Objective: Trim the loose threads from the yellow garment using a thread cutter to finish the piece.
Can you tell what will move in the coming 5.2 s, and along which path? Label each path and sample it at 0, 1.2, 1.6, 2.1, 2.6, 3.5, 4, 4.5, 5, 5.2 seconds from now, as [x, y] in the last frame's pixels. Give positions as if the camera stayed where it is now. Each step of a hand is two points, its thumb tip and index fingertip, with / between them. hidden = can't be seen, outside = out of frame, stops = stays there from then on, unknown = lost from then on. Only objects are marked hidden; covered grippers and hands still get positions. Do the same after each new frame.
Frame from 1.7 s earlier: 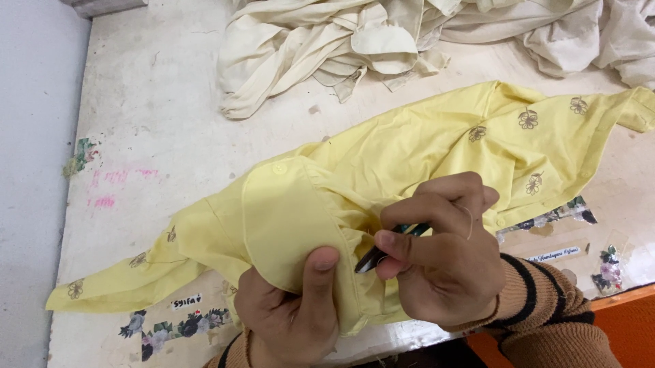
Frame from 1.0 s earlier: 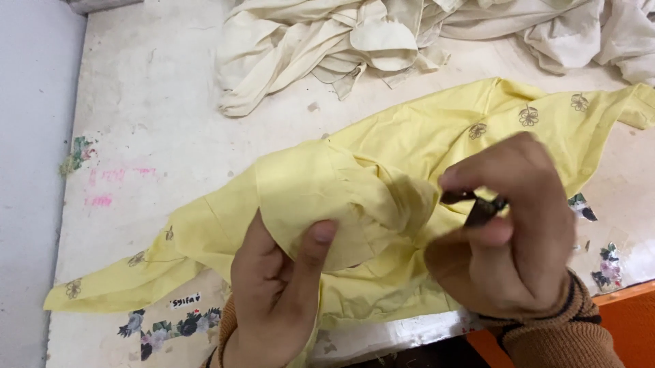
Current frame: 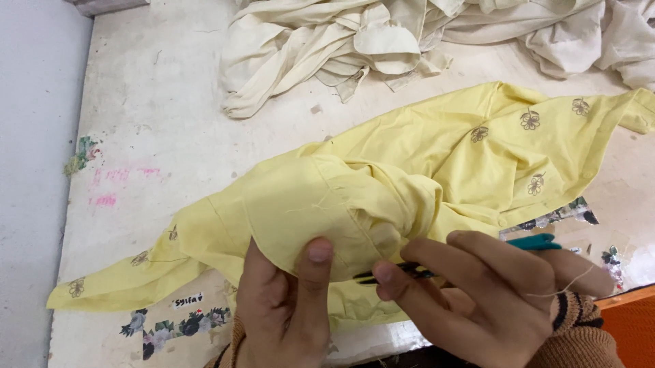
yellow embroidered shirt: [374, 191] [384, 188] [385, 194] [382, 194] [379, 197] [383, 196] [388, 193] [399, 191] [394, 201] [385, 199]
teal-handled thread snips: [430, 266] [508, 293] [474, 317] [436, 229] [493, 261] [486, 319] [459, 230] [454, 279] [498, 287] [508, 291]
left hand: [319, 248]/[312, 205] [374, 266]/[334, 233] [392, 269]/[360, 268] [357, 271]/[317, 226] [370, 267]/[347, 255] [337, 252]/[347, 285] [351, 261]/[361, 274] [353, 256]/[372, 259] [347, 249]/[381, 235] [357, 241]/[376, 242]
right hand: [390, 274]/[385, 277] [418, 250]/[411, 236] [406, 266]/[415, 258] [466, 258]/[425, 203] [481, 272]/[466, 239] outside/[415, 315] [431, 247]/[410, 228] [392, 273]/[409, 258] [426, 275]/[422, 264] [444, 276]/[439, 282]

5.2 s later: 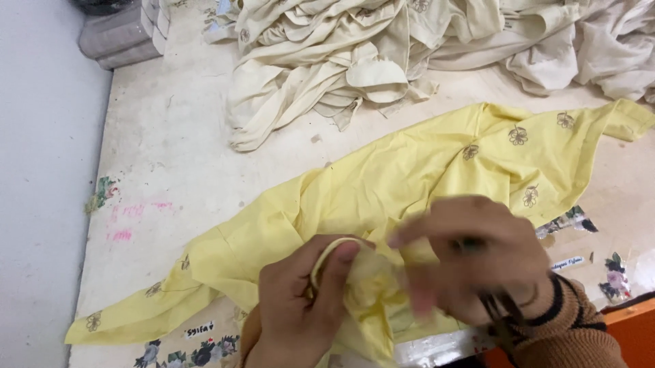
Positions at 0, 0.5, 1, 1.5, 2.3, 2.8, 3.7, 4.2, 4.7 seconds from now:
yellow embroidered shirt: [372, 212] [364, 213] [370, 211] [375, 222] [396, 357] [387, 289] [362, 258] [362, 251] [362, 246]
teal-handled thread snips: [486, 286] [442, 255] [433, 249] [562, 265] outside outside [454, 301] [444, 322] [435, 318]
left hand: [349, 249]/[367, 250] [326, 269]/[347, 276] [332, 266]/[350, 274] [327, 269]/[341, 279] outside outside/[365, 355] [345, 327]/[358, 323] [327, 324]/[340, 319] [374, 345]/[362, 328]
right hand: [431, 277]/[425, 283] [411, 268]/[391, 265] [423, 257]/[386, 257] [584, 287]/[533, 231] outside outside/[442, 352] [400, 285]/[393, 299] [377, 301]/[372, 292] [386, 328]/[384, 326]

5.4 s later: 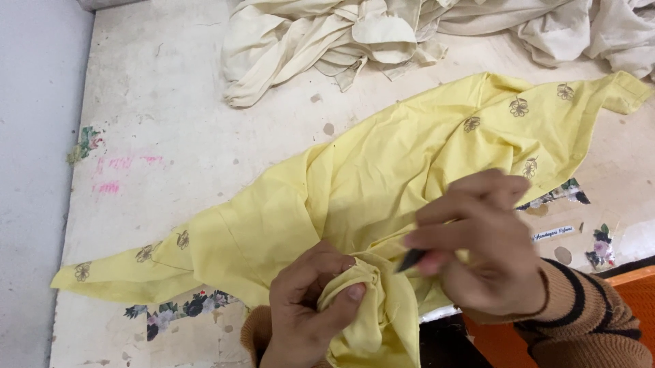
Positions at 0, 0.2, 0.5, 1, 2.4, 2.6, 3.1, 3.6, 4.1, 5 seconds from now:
yellow embroidered shirt: [372, 189] [371, 188] [366, 191] [364, 193] [372, 195] [368, 201] [387, 204] [408, 206] [411, 191] [405, 171]
teal-handled thread snips: [425, 251] [432, 283] [446, 259] [440, 263] [457, 258] [407, 299] [491, 130] [445, 187] [440, 162] [451, 231]
left hand: [362, 287]/[355, 271] [371, 283]/[367, 269] [349, 273]/[358, 268] [352, 274]/[359, 275] [305, 238]/[328, 234] [330, 217]/[337, 217] [363, 231]/[361, 196] [324, 183]/[339, 173] [342, 173]/[361, 150] [349, 191]/[350, 184]
right hand: [425, 246]/[411, 240] [387, 292]/[391, 260] [407, 302]/[396, 252] [397, 286]/[404, 276] [419, 247]/[426, 244] [369, 260]/[366, 266] [444, 120]/[427, 112] [382, 188]/[401, 156] [388, 156]/[383, 140] [379, 202]/[380, 185]

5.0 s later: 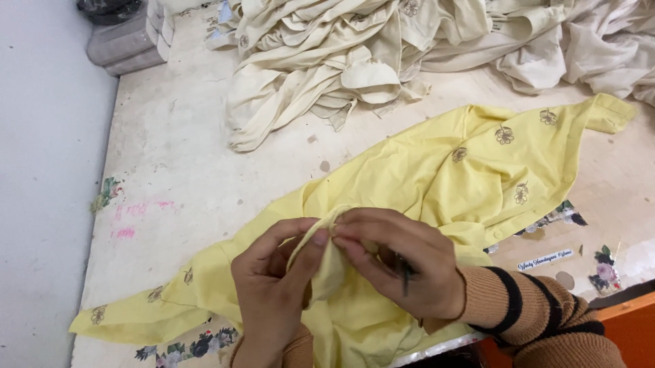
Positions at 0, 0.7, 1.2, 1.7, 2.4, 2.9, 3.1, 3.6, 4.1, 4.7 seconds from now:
yellow embroidered shirt: [365, 215] [366, 206] [360, 209] [349, 215] [350, 211] [350, 204] [349, 205] [347, 206] [347, 209] [352, 206]
teal-handled thread snips: [403, 268] [407, 250] [390, 276] [392, 230] [424, 207] [362, 244] [364, 243] [413, 278] [416, 248] [407, 289]
left hand: [321, 234]/[323, 227] [325, 241]/[332, 229] [327, 245]/[334, 236] [282, 237]/[306, 252] [337, 261]/[335, 254] [335, 267]/[336, 260] [341, 266]/[344, 258] [333, 274]/[303, 224] [344, 283]/[318, 258] [332, 286]/[327, 283]
right hand: [342, 244]/[339, 230] [353, 230]/[351, 218] [345, 237]/[351, 233] [343, 235]/[334, 219] [371, 218]/[359, 235] [363, 243]/[356, 226] [371, 225]/[362, 232] [368, 307]/[376, 215] [359, 278]/[358, 244] [362, 304]/[352, 291]

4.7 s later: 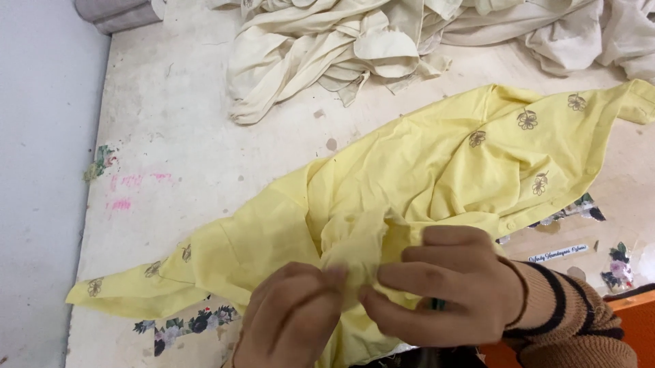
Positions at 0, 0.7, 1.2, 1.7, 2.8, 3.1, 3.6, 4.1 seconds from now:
yellow embroidered shirt: [374, 202] [375, 214] [378, 236] [373, 224] [356, 225] [356, 221] [352, 212] [359, 214]
teal-handled thread snips: [437, 304] [422, 228] [511, 185] hidden [370, 221] [436, 257] [412, 270] [464, 273]
left hand: [348, 294]/[342, 290] [269, 241]/[305, 205] [324, 278]/[318, 261] [382, 163]/[377, 146] [292, 240]/[299, 200] [274, 235]/[299, 251] [315, 253]/[318, 238] [314, 264]/[329, 259]
right hand: [384, 319]/[371, 300] [363, 239]/[360, 207] [447, 174]/[447, 162] outside [320, 227]/[348, 232] [357, 235]/[362, 223] [343, 242]/[348, 233] [381, 259]/[388, 241]

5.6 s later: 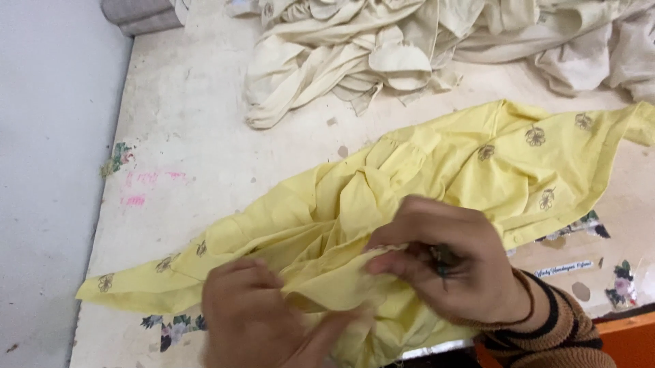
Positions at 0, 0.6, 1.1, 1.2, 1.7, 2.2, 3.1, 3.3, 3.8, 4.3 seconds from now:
teal-handled thread snips: [442, 261] [473, 307] [428, 328] [441, 321] [424, 277] [521, 167] [495, 197] [388, 270] [453, 320] [514, 177]
left hand: [339, 301]/[346, 323] [295, 264]/[249, 247] [337, 289]/[262, 284] [338, 300]/[271, 284] [335, 300]/[279, 287] [337, 283]/[264, 286] [315, 313]/[252, 299] [315, 286]/[238, 295] [299, 289]/[254, 315] [282, 303]/[282, 294]
right hand: [374, 269]/[371, 255] [419, 293]/[401, 281] [365, 301]/[368, 284] [401, 282]/[377, 292] [364, 298]/[363, 274] [491, 124]/[490, 121] [458, 173]/[454, 169] [384, 248]/[363, 271] [394, 321]/[384, 305] [489, 187]/[489, 171]

